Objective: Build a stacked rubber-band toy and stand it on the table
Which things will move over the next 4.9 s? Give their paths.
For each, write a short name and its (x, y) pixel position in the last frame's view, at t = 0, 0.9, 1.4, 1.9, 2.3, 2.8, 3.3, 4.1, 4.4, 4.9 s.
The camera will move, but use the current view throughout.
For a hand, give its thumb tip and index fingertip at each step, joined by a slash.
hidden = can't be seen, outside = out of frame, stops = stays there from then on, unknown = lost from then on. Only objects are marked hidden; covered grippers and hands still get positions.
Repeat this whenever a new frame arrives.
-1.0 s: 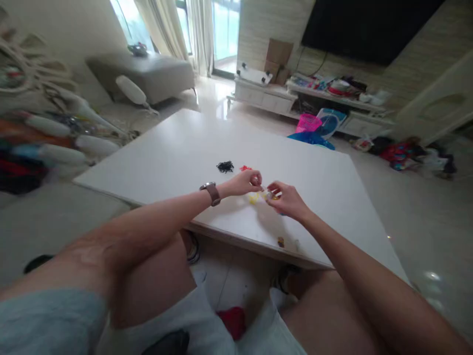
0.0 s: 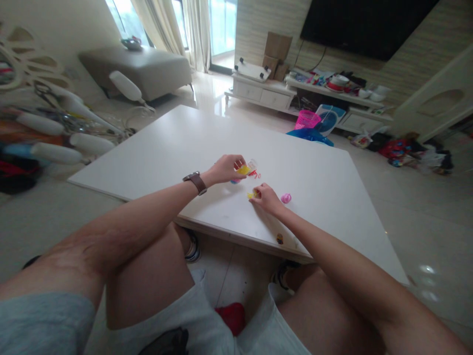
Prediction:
clear jar of colored rubber bands: (243, 172) (239, 183) (243, 184) (246, 182) (252, 187) (254, 187) (261, 189) (261, 193) stops
yellow rubber bands: (251, 196) (253, 184) (254, 181) (253, 180) hidden hidden hidden hidden hidden hidden
left hand: (246, 177)/(244, 168) (239, 189)/(244, 182) (243, 190)/(247, 182) (249, 189)/(252, 182) (254, 192)/(257, 186) (258, 193)/(260, 186) (234, 170)/(238, 166) (244, 172)/(248, 165) (243, 172)/(246, 169) (244, 176)/(246, 169)
right hand: (251, 200)/(253, 195) (256, 185)/(256, 186) (256, 181)/(255, 182) (260, 179)/(259, 179) (252, 193)/(249, 189) (257, 188)/(257, 186) (261, 186)/(265, 176) (259, 194)/(259, 179) stops

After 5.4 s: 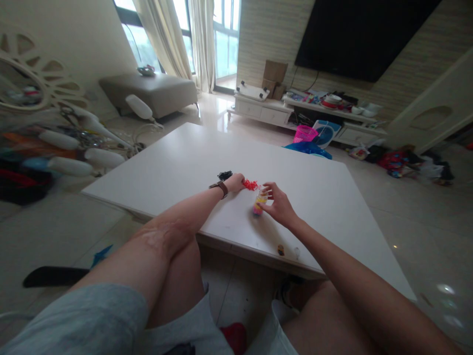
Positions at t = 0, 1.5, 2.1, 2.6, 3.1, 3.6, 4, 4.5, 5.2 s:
clear jar of colored rubber bands: (261, 202) (270, 198) (270, 199) (269, 200) stops
bunch of red rubber bands: (248, 183) (258, 189) (261, 190) (259, 189) (258, 189) (261, 192) (265, 192) (267, 193) hidden
left hand: (244, 188)/(243, 188) (259, 194)/(260, 189) (261, 192)/(262, 189) (261, 192)/(262, 185) (257, 189)/(260, 185) (263, 192)/(264, 189) (266, 192)/(268, 187) (265, 193)/(266, 189) (261, 178)/(263, 178)

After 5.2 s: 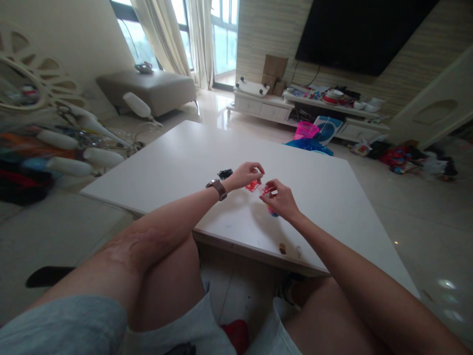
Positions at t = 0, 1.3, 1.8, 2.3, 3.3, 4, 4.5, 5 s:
bunch of red rubber bands: hidden (251, 183) (268, 194) (270, 191) hidden (269, 187) (270, 187) hidden
left hand: (261, 176)/(263, 176) (247, 183)/(248, 184) (262, 193)/(265, 193) (267, 190)/(268, 189) (277, 195)/(278, 188) (269, 181)/(269, 185) (270, 180)/(271, 185) (273, 181)/(273, 185)
right hand: (262, 196)/(265, 189) (269, 200)/(269, 192) (269, 201)/(269, 193) (269, 199)/(270, 191) (267, 199)/(271, 191) (266, 195)/(271, 184) stops

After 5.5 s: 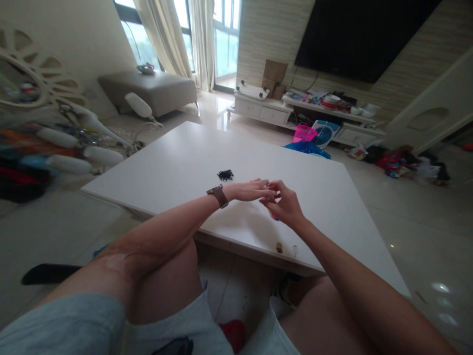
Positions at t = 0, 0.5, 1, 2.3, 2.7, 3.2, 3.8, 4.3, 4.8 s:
clear jar of colored rubber bands: (273, 204) (268, 202) (264, 201) (265, 199) (262, 200) (263, 201) (265, 201) stops
bunch of red rubber bands: hidden hidden hidden (249, 186) (257, 191) (258, 194) stops
left hand: (275, 194)/(272, 203) (268, 181)/(262, 187) (248, 194)/(253, 182) (248, 187)/(250, 188) (254, 193)/(255, 193) (256, 194)/(254, 192) (259, 193)/(259, 188) (260, 191)/(261, 186) (262, 189)/(262, 185)
right hand: (262, 201)/(267, 190) (262, 197)/(268, 185) (261, 203)/(265, 190) (263, 202)/(262, 194) stops

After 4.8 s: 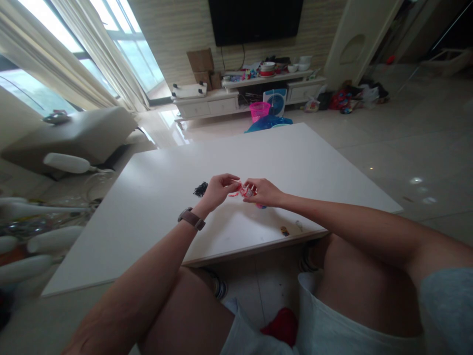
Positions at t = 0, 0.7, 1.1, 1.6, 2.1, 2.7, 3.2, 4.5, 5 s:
clear jar of colored rubber bands: (253, 195) (254, 196) (250, 195) (250, 193) (254, 187) (252, 191) (258, 185) (254, 187) (251, 189)
bunch of red rubber bands: hidden hidden hidden hidden (234, 195) (236, 190) (237, 187) (247, 186) hidden
left hand: (242, 186)/(241, 181) (239, 184)/(240, 183) (246, 194)/(248, 183) (247, 192)/(250, 181) (231, 180)/(234, 178) (239, 194)/(239, 191) (236, 189)/(236, 191) (246, 186)/(242, 181) (230, 188)/(231, 186)
right hand: (245, 201)/(244, 192) (245, 200)/(244, 191) (244, 202)/(243, 193) (246, 201)/(243, 189) (250, 191)/(249, 183) (250, 193)/(250, 185) (253, 188)/(251, 180) (251, 193)/(249, 186) (248, 191)/(251, 181)

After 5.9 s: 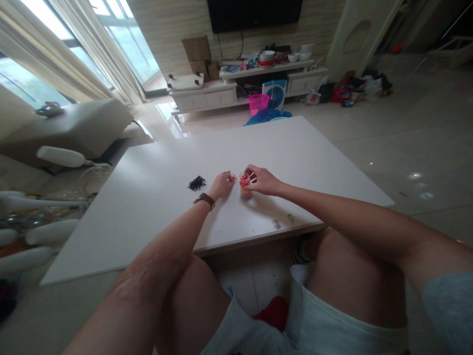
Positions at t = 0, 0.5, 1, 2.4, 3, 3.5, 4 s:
bunch of red rubber bands: (233, 178) (235, 180) (235, 182) (242, 182) stops
left hand: (233, 183)/(234, 183) (235, 183)/(237, 177) (234, 184)/(236, 183) (242, 183)/(242, 178) (240, 181)/(238, 175) (239, 177)/(238, 173) (242, 183)/(243, 187)

